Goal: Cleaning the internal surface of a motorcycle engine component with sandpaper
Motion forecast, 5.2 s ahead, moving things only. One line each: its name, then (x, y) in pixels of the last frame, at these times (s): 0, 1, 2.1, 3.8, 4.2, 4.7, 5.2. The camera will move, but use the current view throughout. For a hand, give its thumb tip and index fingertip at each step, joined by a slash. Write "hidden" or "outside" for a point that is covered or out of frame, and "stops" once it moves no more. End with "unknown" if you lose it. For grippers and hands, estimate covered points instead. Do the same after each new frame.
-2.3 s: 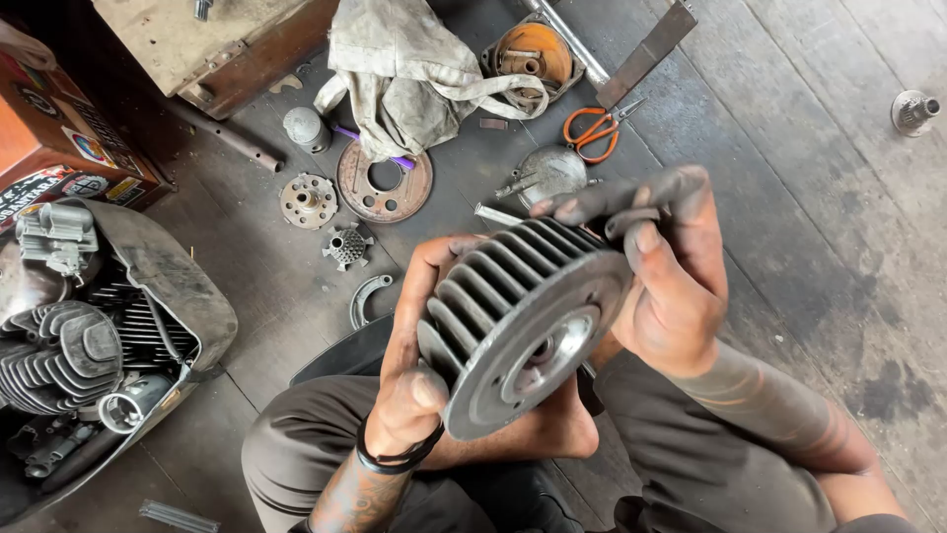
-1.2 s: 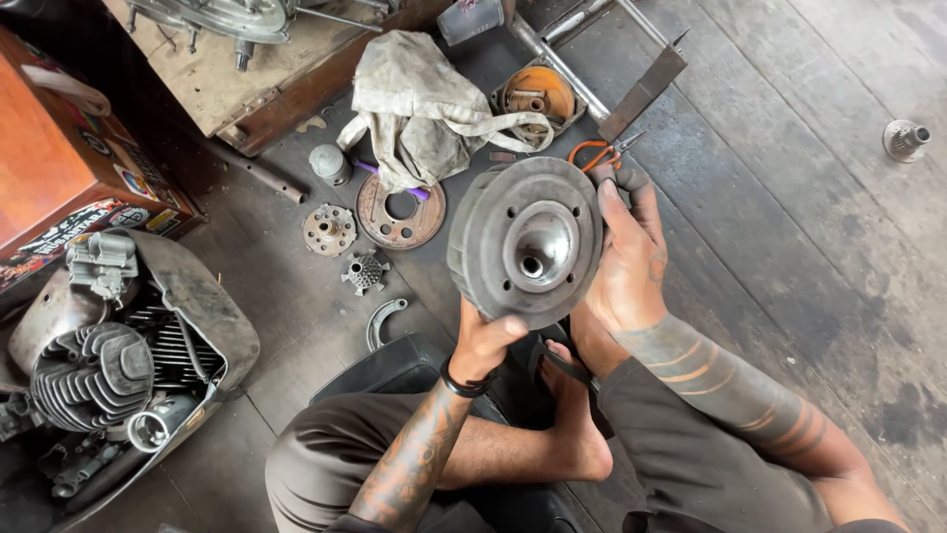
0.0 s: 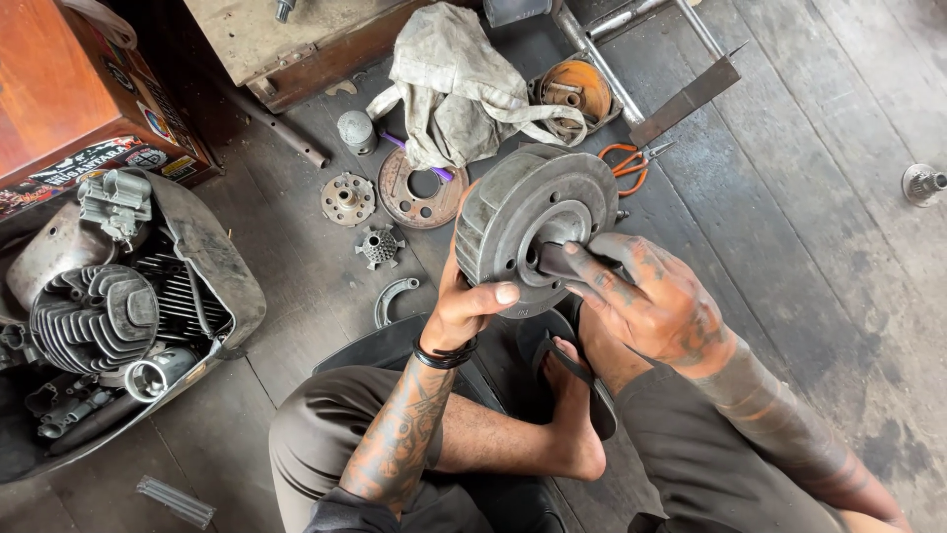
finned metal cylinder head: (536, 231) (539, 234) (540, 237) outside outside outside hidden
left hand: (511, 292)/(493, 176) (512, 299)/(500, 177) (519, 299)/(506, 176) outside (220, 527)/(198, 466) outside unknown
right hand: (580, 277)/(567, 249) (585, 280)/(565, 258) (577, 285)/(552, 273) (912, 368)/(911, 351) (756, 395)/(765, 368) (568, 475)/(579, 408) unknown

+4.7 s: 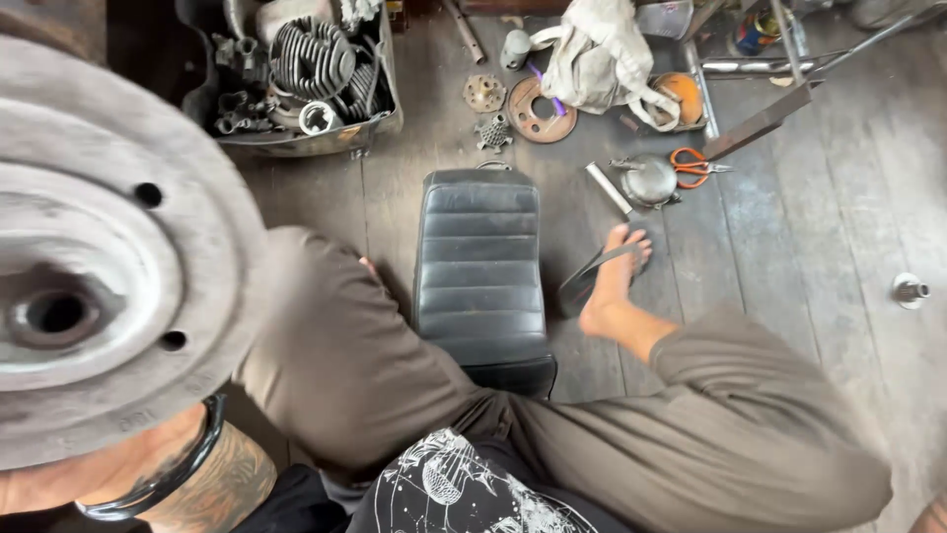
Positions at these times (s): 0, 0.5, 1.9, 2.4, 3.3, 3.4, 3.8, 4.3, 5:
finned metal cylinder head: (67, 259) outside outside outside outside outside outside outside outside
folded piece of sandpaper: hidden hidden outside (535, 14) (506, 42) (514, 36) (521, 32) (526, 25) (516, 30)
left hand: (335, 131)/(351, 66) (183, 118)/outside (463, 20)/outside (508, 18)/outside (491, 33)/outside (494, 42)/outside (497, 39)/outside (498, 38)/outside (480, 34)/outside

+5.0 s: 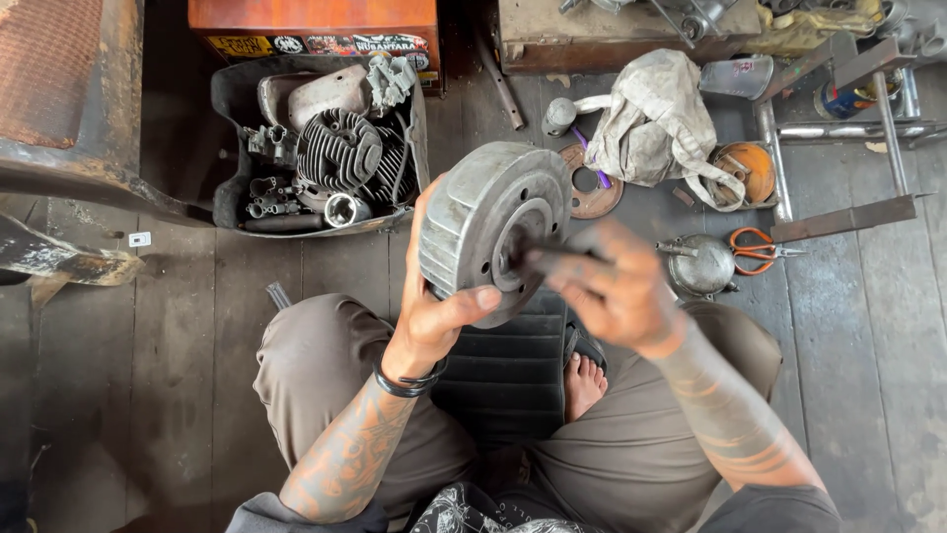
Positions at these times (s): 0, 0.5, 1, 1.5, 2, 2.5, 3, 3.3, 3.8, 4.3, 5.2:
finned metal cylinder head: (496, 231) (497, 229) (502, 230) (504, 233) (498, 226) (502, 233) (502, 230) (497, 227) (500, 229) (500, 243) (495, 255)
left hand: (488, 293)/(456, 169) (491, 290)/(460, 169) (496, 282)/(472, 175) (496, 283)/(476, 177) (505, 294)/(466, 169) (499, 306)/(463, 170) (501, 298)/(466, 169) (496, 291)/(464, 166) (495, 296)/(467, 170) (488, 295)/(476, 178) (487, 310)/(474, 191)
right hand: (553, 272)/(526, 256) (540, 277)/(519, 262) (540, 274)/(520, 261) (545, 272)/(529, 264) (544, 271)/(531, 261) (536, 285)/(526, 271) (535, 279)/(524, 265) (532, 282)/(520, 264) (535, 274)/(522, 259) (545, 276)/(524, 266) (537, 280)/(519, 272)

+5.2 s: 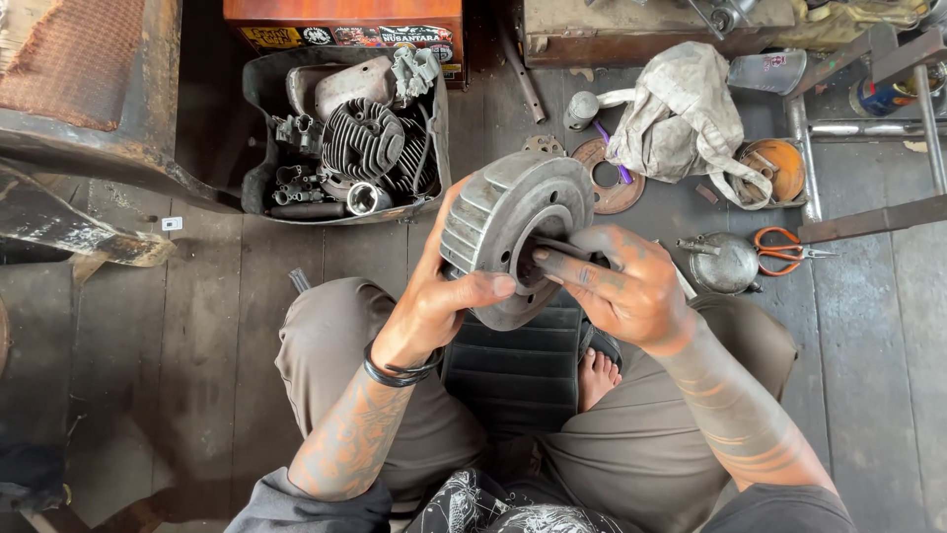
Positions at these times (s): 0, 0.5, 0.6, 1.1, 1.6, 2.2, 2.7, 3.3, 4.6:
finned metal cylinder head: (518, 237) (508, 234) (506, 233) (510, 241) (506, 232) (512, 232) (511, 233) (520, 240) (536, 266)
folded piece of sandpaper: (547, 249) (545, 242) (542, 244) (536, 267) (536, 252) (538, 255) (541, 257) (543, 255) (563, 297)
left hand: (508, 290)/(499, 175) (498, 281)/(492, 176) (499, 283)/(492, 173) (498, 298)/(494, 176) (494, 275)/(491, 171) (500, 291)/(477, 172) (497, 293)/(478, 174) (503, 294)/(489, 180) (518, 310)/(519, 194)
right hand: (558, 265)/(540, 257) (550, 266)/(527, 251) (549, 272)/(525, 254) (559, 286)/(535, 275) (547, 283)/(529, 266) (536, 294)/(521, 267) (549, 287)/(529, 271) (545, 299)/(534, 274) (576, 340)/(552, 312)

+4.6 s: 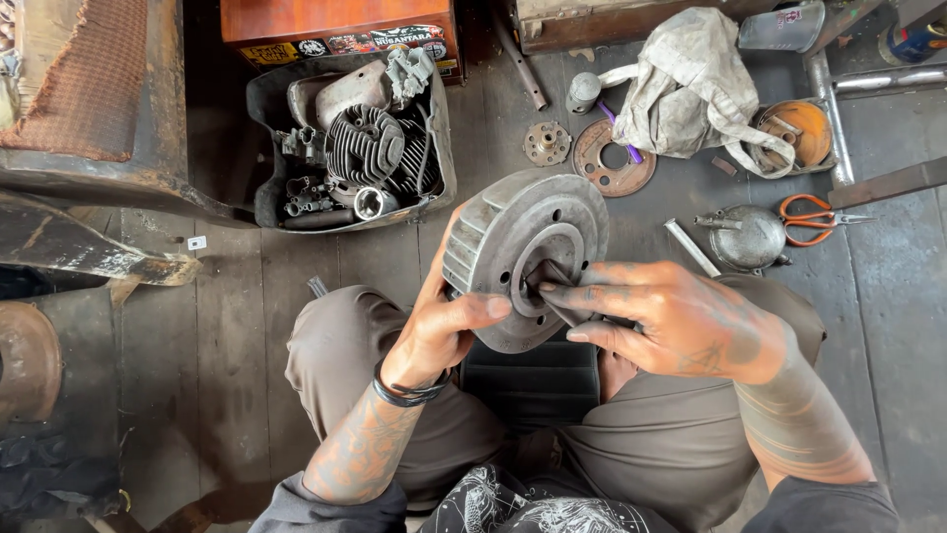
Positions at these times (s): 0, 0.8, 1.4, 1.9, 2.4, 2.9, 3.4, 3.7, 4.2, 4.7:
folded piece of sandpaper: (556, 289) (542, 272) (544, 288) (538, 268) (544, 279) (551, 289) (546, 282) (547, 282) (541, 273) (537, 262)
left hand: (508, 306)/(504, 187) (504, 299)/(493, 191) (502, 304)/(494, 191) (501, 297)/(490, 197) (504, 290)/(500, 192) (495, 303)/(509, 223) (498, 296)/(511, 217) (497, 294)/(502, 207) (495, 291)/(494, 202) (493, 292)/(500, 192)
right hand: (573, 331)/(547, 305) (547, 314)/(533, 287) (550, 327)/(532, 296) (546, 313)/(530, 283) (551, 316)/(534, 287) (565, 328)/(540, 300) (552, 323)/(531, 292) (554, 327)/(534, 295) (546, 315)/(527, 286) (550, 314)/(527, 271)

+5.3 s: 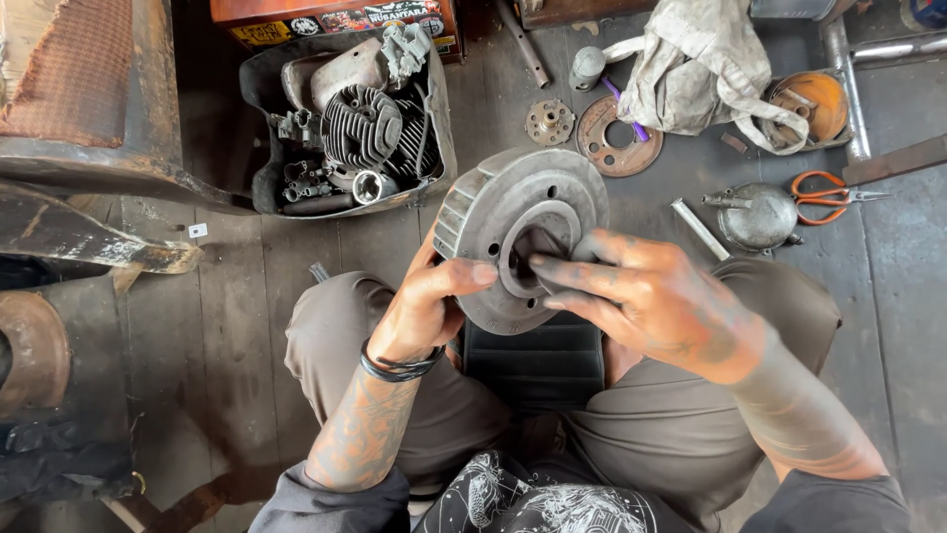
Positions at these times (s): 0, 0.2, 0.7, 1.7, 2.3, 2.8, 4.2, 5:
finned metal cylinder head: (521, 238) (515, 236) (519, 234) (535, 229) (514, 222) (502, 237) (470, 231) (476, 233)
folded piece of sandpaper: (545, 255) (537, 251) (541, 250) (549, 237) (558, 246) (543, 269) (508, 274) (515, 281)
left hand: (485, 277)/(500, 190) (487, 272)/(499, 178) (489, 262)/(507, 192) (499, 254)/(532, 225) (469, 257)/(497, 210) (449, 274)/(485, 224) (469, 311)/(440, 175) (465, 301)/(451, 176)
right hand: (560, 308)/(532, 267) (554, 301)/(528, 258) (558, 297)/(533, 255) (562, 285)/(540, 248) (571, 283)/(551, 255) (531, 328)/(537, 267) (539, 314)/(503, 286) (522, 322)/(504, 281)

